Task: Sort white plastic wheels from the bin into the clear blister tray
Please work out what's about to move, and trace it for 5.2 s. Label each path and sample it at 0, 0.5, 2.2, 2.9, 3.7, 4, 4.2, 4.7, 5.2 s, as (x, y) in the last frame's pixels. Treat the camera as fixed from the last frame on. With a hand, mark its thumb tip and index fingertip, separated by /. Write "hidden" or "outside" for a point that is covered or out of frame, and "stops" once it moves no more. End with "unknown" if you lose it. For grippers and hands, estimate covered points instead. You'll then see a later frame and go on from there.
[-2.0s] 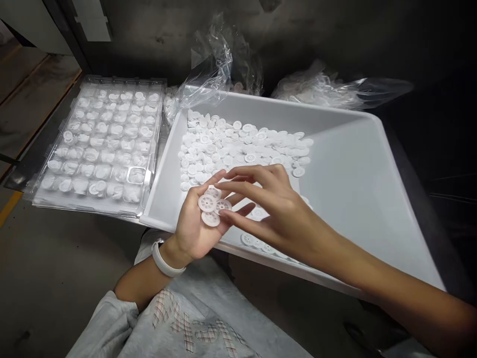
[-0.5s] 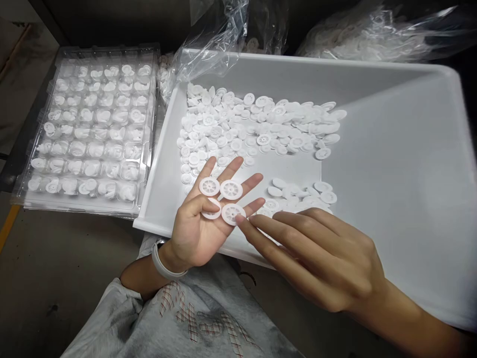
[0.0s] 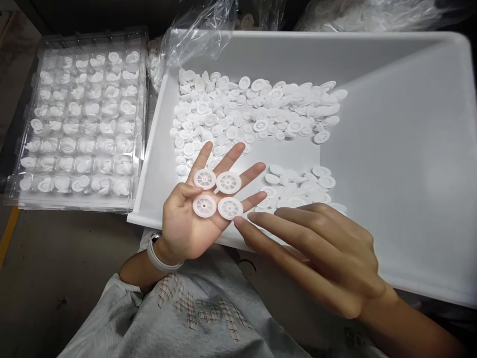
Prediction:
set of four white plastic wheels: (217, 194) (217, 196) (260, 207) (265, 210) (265, 213) (266, 215) (266, 216) (265, 213) (264, 212)
left hand: (208, 182)/(211, 139) (195, 172)/(208, 138) unknown
right hand: (256, 233)/(241, 231) (289, 219)/(309, 195) (289, 183)/(293, 132) (301, 186)/(303, 134) (323, 185)/(303, 137) (327, 183)/(307, 139) (331, 184)/(305, 141) (327, 183)/(307, 138) (326, 185)/(306, 139)

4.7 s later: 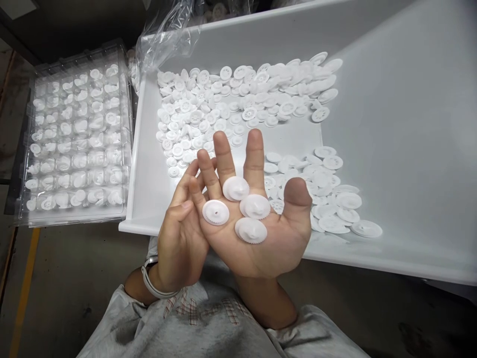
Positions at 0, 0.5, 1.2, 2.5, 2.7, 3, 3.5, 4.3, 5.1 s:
left hand: (190, 192)/(199, 159) (190, 187)/(201, 158) (187, 186)/(196, 159) (217, 211)/(181, 165) (219, 215)/(183, 165) (215, 213)/(184, 166) (255, 235)/(218, 170) (256, 228)/(216, 170) (180, 224)/(162, 185)
right hand: (297, 170)/(265, 128) (296, 173)/(264, 129) (288, 174)/(263, 129) (267, 215)/(270, 130) (268, 216)/(269, 132) (266, 207)/(267, 132) (273, 201)/(267, 127) (279, 195)/(272, 129) (285, 183)/(260, 146)

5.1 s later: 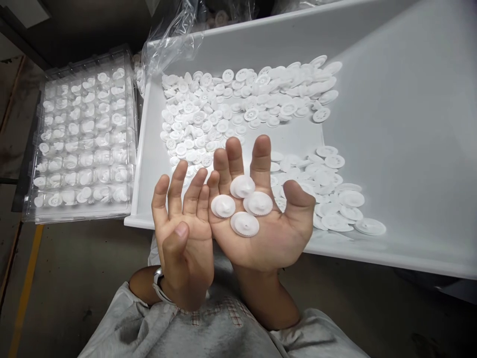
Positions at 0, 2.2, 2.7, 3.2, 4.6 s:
set of four white plastic wheels: (242, 205) (41, 81) (55, 95) hidden hidden
left hand: (187, 214)/(171, 176) (44, 70)/(44, 72) (54, 82)/(54, 84) (50, 84)/(48, 82) (70, 213)/(75, 204)

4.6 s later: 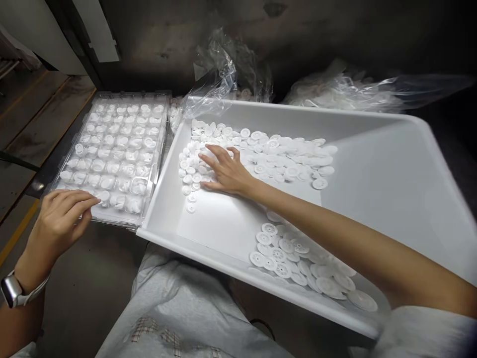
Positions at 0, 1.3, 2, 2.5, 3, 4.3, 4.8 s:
handful of white plastic wheels: hidden (207, 159) (202, 155) (203, 151) (210, 140) (187, 211) (186, 203)
left hand: (90, 208)/(98, 202) (105, 219)/(113, 213) (105, 222)/(114, 217) (111, 220)/(120, 215) (114, 222)/(119, 219) unknown
right hand: (200, 183)/(199, 158) (193, 166)/(196, 150) (192, 155)/(195, 145) (192, 150)/(194, 141) (201, 134)/(198, 132) (178, 219)/(175, 201) (201, 242)/(179, 222)

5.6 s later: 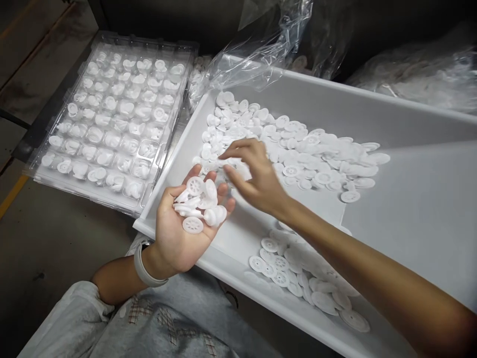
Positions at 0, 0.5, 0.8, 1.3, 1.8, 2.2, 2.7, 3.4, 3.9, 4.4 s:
handful of white plastic wheels: (200, 204) (209, 213) (209, 218) (211, 222) (214, 217) (216, 218) (217, 218) (214, 217) (213, 217) (217, 212)
left hand: (189, 182)/(197, 167) (197, 187)/(217, 166) (198, 190)/(226, 170) (202, 195)/(232, 171) (202, 194)/(228, 170) (206, 193)/(216, 165) (206, 196)/(231, 172) (204, 196)/(228, 170) (206, 196)/(236, 169) (206, 196)/(231, 169)
right hand: (220, 172)/(216, 161) (234, 211)/(225, 188) (243, 217)/(230, 200) (245, 231)/(236, 204) (253, 201)/(249, 190) (217, 189)/(219, 194) (338, 245)/(347, 268) (266, 227)/(248, 225) (260, 203)/(240, 210) (257, 243)/(233, 229)

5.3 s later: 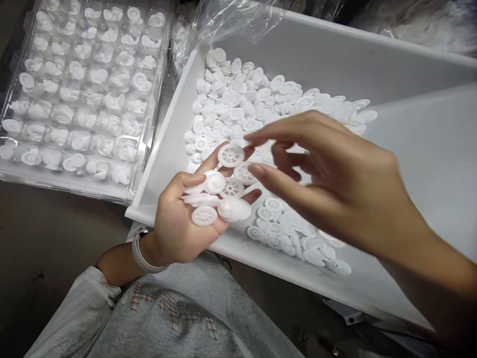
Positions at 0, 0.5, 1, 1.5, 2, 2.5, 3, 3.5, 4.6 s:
left hand: (210, 169)/(232, 134) (209, 172)/(235, 142) (209, 172)/(230, 142) (211, 171)/(239, 140) (213, 170)/(239, 140) (214, 172)/(240, 139) (209, 169)/(220, 140) (212, 169)/(227, 141) (219, 175)/(235, 148)
right hand: (243, 172)/(237, 153) (307, 199)/(304, 196) (260, 224)/(235, 209) (247, 143)/(250, 154) (273, 197)/(267, 181) (258, 216)/(252, 210) (249, 204)/(265, 189) (260, 195)/(270, 190) (266, 213)/(254, 205)

